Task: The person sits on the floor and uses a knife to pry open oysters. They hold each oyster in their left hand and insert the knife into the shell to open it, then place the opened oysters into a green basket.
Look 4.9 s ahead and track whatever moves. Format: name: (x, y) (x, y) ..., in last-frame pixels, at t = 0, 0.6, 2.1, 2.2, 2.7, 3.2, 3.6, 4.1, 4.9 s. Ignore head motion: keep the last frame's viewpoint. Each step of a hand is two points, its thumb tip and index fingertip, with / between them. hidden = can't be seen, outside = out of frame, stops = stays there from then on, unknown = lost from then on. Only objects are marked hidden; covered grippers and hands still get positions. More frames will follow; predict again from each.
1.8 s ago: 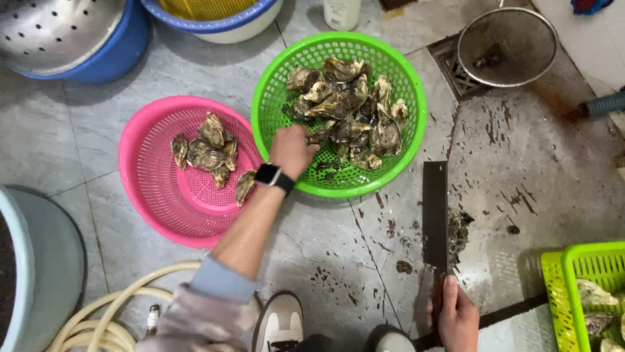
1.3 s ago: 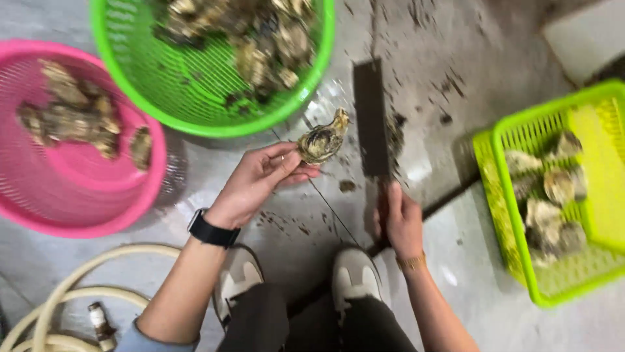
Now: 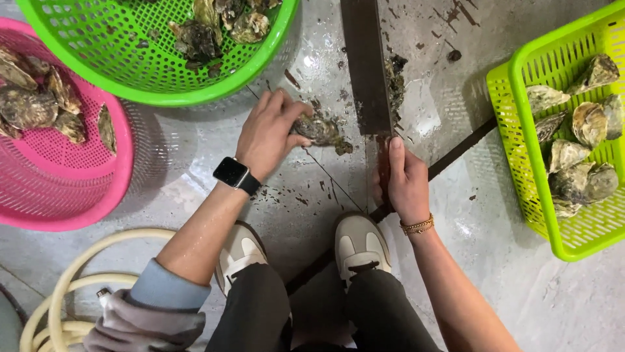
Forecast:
long dark cleaver knife: (370, 88) (348, 87) (371, 160) (373, 157) (374, 150) (372, 160) (377, 149) (366, 155) (347, 101)
teardrop-shaped oyster: (316, 128) (332, 124) (320, 86) (319, 85) (320, 86) (314, 90) (312, 97) (312, 94) (335, 117)
left hand: (309, 144)/(311, 116) (337, 144)/(328, 119) (317, 78)/(310, 60) (315, 79)/(307, 59) (316, 82)/(308, 61) (308, 84)/(301, 62) (309, 110)/(306, 64) (305, 104)/(295, 62) (342, 140)/(332, 108)
right hand: (393, 140)/(378, 182) (378, 168)/(365, 195) (404, 209)/(398, 235) (408, 213)/(399, 237) (411, 217)/(400, 234) (399, 207)/(389, 218) (412, 203)/(405, 231) (403, 210)/(392, 222) (380, 164)/(370, 175)

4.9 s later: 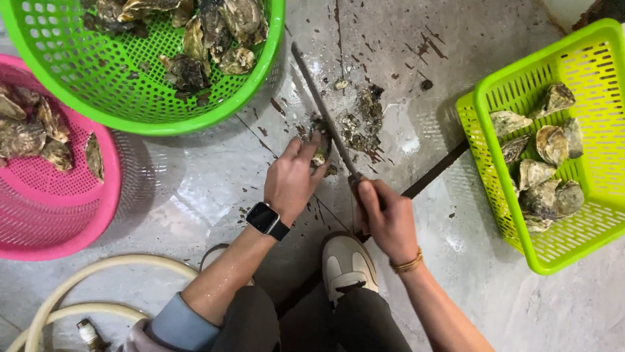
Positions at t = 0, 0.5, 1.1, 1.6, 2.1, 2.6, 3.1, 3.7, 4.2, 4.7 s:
long dark cleaver knife: (331, 127) (326, 100) (329, 104) (343, 108) (332, 107) (344, 107) (336, 116) (337, 119) (342, 122) (338, 118)
teardrop-shaped oyster: (320, 142) (318, 135) (318, 134) (311, 133) (322, 139) (321, 140) (318, 142) (325, 139) (333, 141) (334, 140)
left hand: (328, 163)/(317, 134) (322, 158)/(317, 135) (318, 156)/(317, 133) (305, 155)/(300, 132) (319, 162)/(317, 141) (311, 162)/(311, 142) (307, 154)/(313, 141) (319, 154)/(313, 126) (331, 158)/(326, 137) (333, 153)/(328, 132)
right hand: (364, 186)/(355, 196) (362, 165)/(352, 185) (353, 164)/(350, 187) (372, 163)/(364, 201) (362, 166)/(356, 185) (369, 156)/(364, 193) (367, 167)/(364, 199) (370, 179)/(356, 201) (375, 190)/(361, 209) (367, 172)/(363, 187)

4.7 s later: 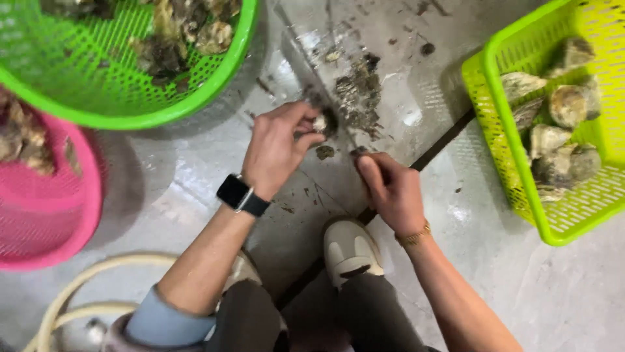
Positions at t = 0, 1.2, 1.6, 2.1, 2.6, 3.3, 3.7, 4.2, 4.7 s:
long dark cleaver knife: (328, 98) (337, 89) (322, 102) (349, 92) (338, 103) (318, 115) (322, 116) (334, 114) (326, 116)
teardrop-shaped oyster: (325, 122) (308, 113) (312, 120) (309, 122) (295, 112) (309, 113) (310, 112) (311, 115) (306, 120)
left hand: (325, 137)/(319, 114) (301, 140)/(284, 118) (321, 146)/(301, 138) (304, 134)/(290, 116) (291, 137)/(276, 110) (305, 127)/(295, 109) (308, 130)/(297, 110) (303, 128)/(294, 107) (302, 112)/(296, 98)
right hand: (363, 155)/(360, 171) (374, 149)/(369, 179) (359, 178)/(345, 195) (380, 164)/(364, 194) (372, 168)/(359, 200) (363, 185)/(355, 194) (366, 179)/(362, 185) (378, 180)/(367, 189) (377, 181)/(360, 190)

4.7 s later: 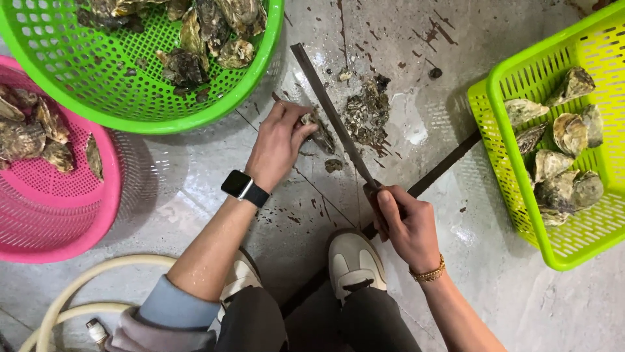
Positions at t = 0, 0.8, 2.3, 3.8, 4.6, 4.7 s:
long dark cleaver knife: (340, 129) (336, 114) (352, 122) (356, 106) (363, 102) (360, 103)
teardrop-shaped oyster: (319, 132) (321, 125) (345, 135) (346, 138) (351, 147) (351, 148)
left hand: (317, 124)/(311, 111) (323, 114)/(312, 103) (345, 128)/(339, 115) (343, 134)/(340, 121) (347, 146)/(345, 130) (348, 150)/(344, 135)
right hand: (386, 193)/(369, 201) (381, 182)/(365, 196) (390, 184)/(381, 209) (401, 191)/(385, 205) (411, 189)/(390, 211) (404, 190)/(387, 213)

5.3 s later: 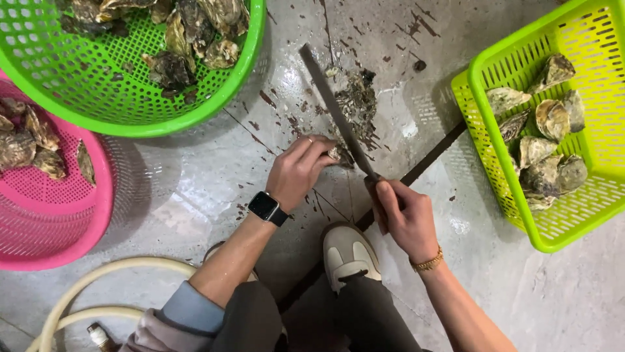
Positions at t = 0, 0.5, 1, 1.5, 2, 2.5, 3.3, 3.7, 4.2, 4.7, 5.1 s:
long dark cleaver knife: (343, 127) (336, 110) (330, 105) (334, 105) (354, 112) (347, 120) (330, 115) (330, 113) (336, 120) (342, 123) (342, 122)
teardrop-shaped oyster: (340, 154) (340, 156) (341, 154) (340, 155) (324, 152) (322, 153) (314, 138) (317, 138) (322, 147) (323, 151) (325, 154)
left hand: (338, 159)/(332, 147) (332, 161)/(326, 152) (335, 160)/(329, 151) (334, 160)/(326, 154) (310, 160)/(308, 142) (309, 159)/(305, 141) (308, 156)/(298, 145) (314, 155)/(300, 146) (322, 170)/(309, 164) (304, 145)/(303, 133) (327, 171)/(326, 131)
right hand: (382, 183)/(375, 210) (381, 179)/(367, 200) (377, 179)/(363, 192) (378, 179)/(364, 190) (387, 175)/(374, 192) (383, 182)/(371, 202) (365, 177)/(355, 186) (364, 174)/(353, 184) (366, 173)/(357, 204) (373, 177)/(363, 210) (373, 174)/(365, 208)

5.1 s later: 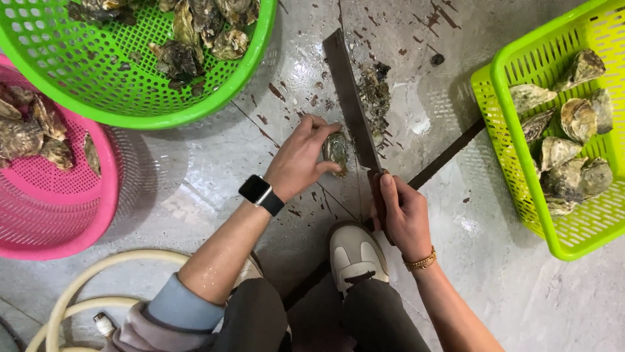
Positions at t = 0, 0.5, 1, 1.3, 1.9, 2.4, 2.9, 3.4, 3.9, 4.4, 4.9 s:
long dark cleaver knife: (355, 119) (358, 118) (354, 121) (352, 121) (335, 106) (328, 108) (331, 102) (328, 102) (337, 97) (336, 109) (335, 112)
teardrop-shaped oyster: (336, 152) (304, 135) (305, 154) (321, 153) (336, 153) (338, 154) (338, 155) (339, 156) stops
left hand: (337, 169)/(337, 128) (312, 142)/(302, 120) (303, 156)/(278, 122) (327, 157)/(317, 135) (342, 156)/(328, 143) (338, 155)/(324, 142) (337, 150)/(322, 139) (340, 154)/(324, 143) stops
right hand: (386, 175)/(376, 210) (390, 176)/(380, 211) (382, 178)/(373, 210) (383, 177)/(370, 212) (370, 167)/(356, 207) (363, 167)/(360, 199) (368, 159)/(362, 195) (369, 161)/(371, 194) (370, 169)/(367, 196) stops

